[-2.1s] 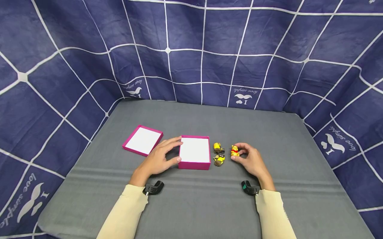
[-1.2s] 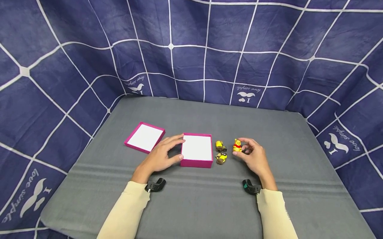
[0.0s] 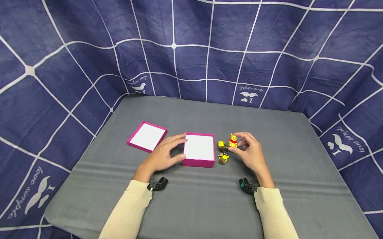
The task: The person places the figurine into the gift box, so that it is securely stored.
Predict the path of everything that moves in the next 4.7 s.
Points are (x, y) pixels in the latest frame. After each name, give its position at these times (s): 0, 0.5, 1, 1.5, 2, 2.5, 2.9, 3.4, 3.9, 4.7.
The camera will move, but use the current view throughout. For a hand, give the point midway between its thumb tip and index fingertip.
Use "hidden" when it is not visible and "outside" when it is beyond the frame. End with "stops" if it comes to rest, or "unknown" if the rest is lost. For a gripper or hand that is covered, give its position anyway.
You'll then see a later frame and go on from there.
Winnie the Pooh figurine: (233, 141) (229, 138) (223, 134) (217, 131) (209, 130) (204, 129) (200, 131) (198, 131) (195, 134) (193, 137)
right hand: (230, 142) (226, 139) (220, 134) (214, 132) (206, 130) (201, 130) (197, 131) (195, 133) (191, 135) (189, 139)

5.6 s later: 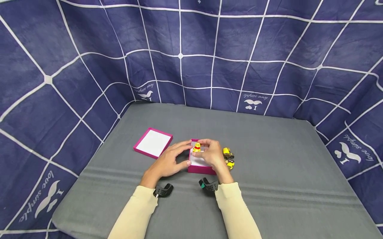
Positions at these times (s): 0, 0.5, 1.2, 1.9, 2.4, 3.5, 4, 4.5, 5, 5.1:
right hand: (193, 149) (191, 151) (190, 154) (189, 155) (190, 155) (189, 152) (190, 149) (193, 145) (198, 143) (199, 143)

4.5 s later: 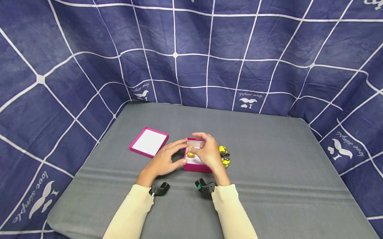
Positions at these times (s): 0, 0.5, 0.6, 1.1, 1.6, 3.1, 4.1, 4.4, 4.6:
right hand: (188, 143) (193, 142) (194, 141) (202, 139) (210, 137) (226, 148) (224, 160) (223, 163) (222, 164)

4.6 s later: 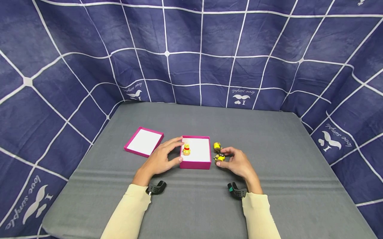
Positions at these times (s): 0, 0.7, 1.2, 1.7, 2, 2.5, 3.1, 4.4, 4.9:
yellow and brown Minion figurine: (220, 159) (220, 159) (220, 159) (220, 159) (220, 159) (220, 157) (221, 153) (222, 148) (223, 146)
right hand: (218, 160) (217, 161) (217, 161) (218, 162) (218, 162) (219, 161) (218, 155) (220, 150) (221, 149)

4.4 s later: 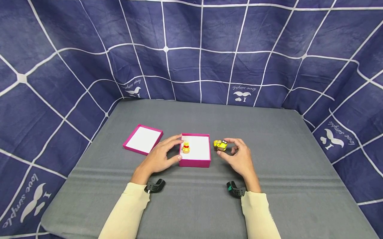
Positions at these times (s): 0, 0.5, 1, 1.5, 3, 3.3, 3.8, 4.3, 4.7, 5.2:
yellow and brown Minion figurine: (222, 146) (223, 145) (224, 143) (222, 142) (215, 133) (212, 131) (207, 131) (200, 133) (195, 135) (195, 138)
right hand: (220, 148) (221, 147) (223, 145) (221, 143) (213, 134) (210, 132) (204, 133) (198, 134) (193, 136) (193, 140)

